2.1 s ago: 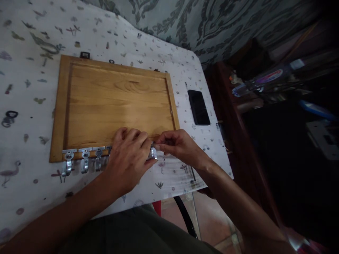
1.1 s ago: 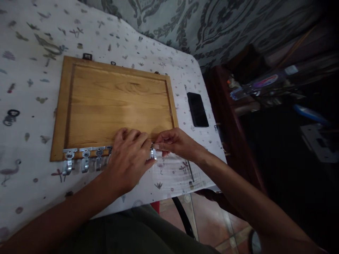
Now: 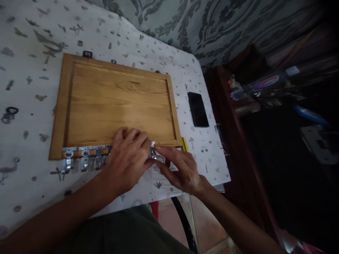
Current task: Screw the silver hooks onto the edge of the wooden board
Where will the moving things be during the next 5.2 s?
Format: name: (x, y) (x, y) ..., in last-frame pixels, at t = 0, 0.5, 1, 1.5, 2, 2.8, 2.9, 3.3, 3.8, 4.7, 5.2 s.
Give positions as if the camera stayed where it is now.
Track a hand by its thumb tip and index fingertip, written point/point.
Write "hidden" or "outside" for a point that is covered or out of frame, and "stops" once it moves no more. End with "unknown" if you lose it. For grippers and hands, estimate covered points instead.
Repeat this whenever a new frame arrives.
right hand: (159, 161)/(154, 148) (158, 150)/(155, 151) (153, 147)/(157, 150) (150, 148)/(157, 149) (153, 150)/(157, 149) (155, 149)/(159, 148) (154, 149)/(159, 148) (154, 148)/(159, 148) (153, 147)/(158, 147) (162, 152)/(150, 148) (162, 152)/(151, 150)

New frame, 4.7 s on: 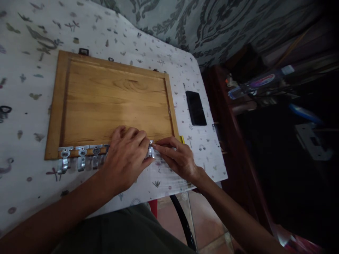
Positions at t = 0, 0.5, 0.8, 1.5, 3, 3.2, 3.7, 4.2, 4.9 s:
yellow and black screwdriver: (182, 140) (182, 140) (182, 140) (182, 140) (219, 141) (212, 142) (201, 137) (198, 144) (196, 146)
right hand: (160, 151)/(149, 147) (160, 151)/(149, 149) (160, 150)/(149, 149) (162, 149)/(153, 146) (208, 135)/(211, 135) (202, 137)/(205, 136) (189, 136)/(193, 132) (177, 141)/(177, 133) (173, 143)/(171, 135)

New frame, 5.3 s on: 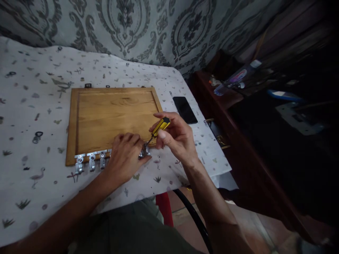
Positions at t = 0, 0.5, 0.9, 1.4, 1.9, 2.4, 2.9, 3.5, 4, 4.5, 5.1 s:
yellow and black screwdriver: (159, 129) (163, 131) (163, 132) (164, 133) (163, 136) (160, 135) (161, 135) (167, 132) (165, 132) (163, 135) (162, 136)
right hand: (155, 132)/(154, 121) (158, 132)/(164, 126) (156, 132)/(165, 129) (162, 131)/(164, 127) (158, 137)/(162, 130) (158, 134)/(158, 127) (156, 136)/(159, 130) (168, 128)/(172, 127) (161, 130)/(167, 128) (157, 134)/(163, 132) (156, 136)/(163, 129)

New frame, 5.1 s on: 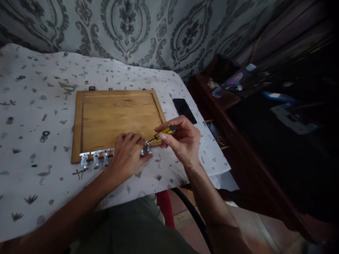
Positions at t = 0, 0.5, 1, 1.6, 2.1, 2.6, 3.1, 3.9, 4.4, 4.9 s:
right hand: (158, 133)/(164, 128) (161, 128)/(167, 128) (164, 128)/(171, 131) (159, 133)/(163, 129) (159, 133)/(160, 126) (161, 132)/(161, 125) (160, 133)/(160, 128) (168, 127)/(168, 126) (164, 126)/(165, 126) (159, 128)/(161, 119)

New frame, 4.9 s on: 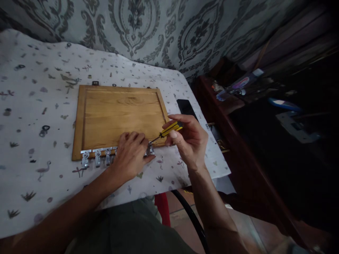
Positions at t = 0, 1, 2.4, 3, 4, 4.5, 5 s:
yellow and black screwdriver: (167, 131) (169, 134) (173, 136) (170, 134) (221, 153) (226, 165) (231, 178)
right hand: (169, 130)/(169, 120) (167, 130)/(173, 129) (167, 136)/(172, 131) (165, 133)/(168, 133) (249, 161)/(202, 151) unknown

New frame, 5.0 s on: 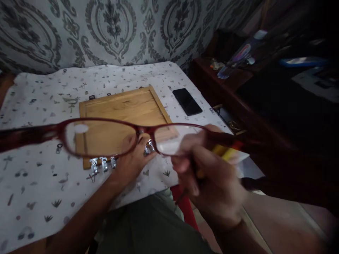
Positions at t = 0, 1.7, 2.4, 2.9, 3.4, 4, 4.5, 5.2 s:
yellow and black screwdriver: (212, 161) hidden hidden (189, 128) (167, 129) (163, 128) (157, 126) (155, 127)
red-framed eyeglasses: (140, 135) (158, 81) stops

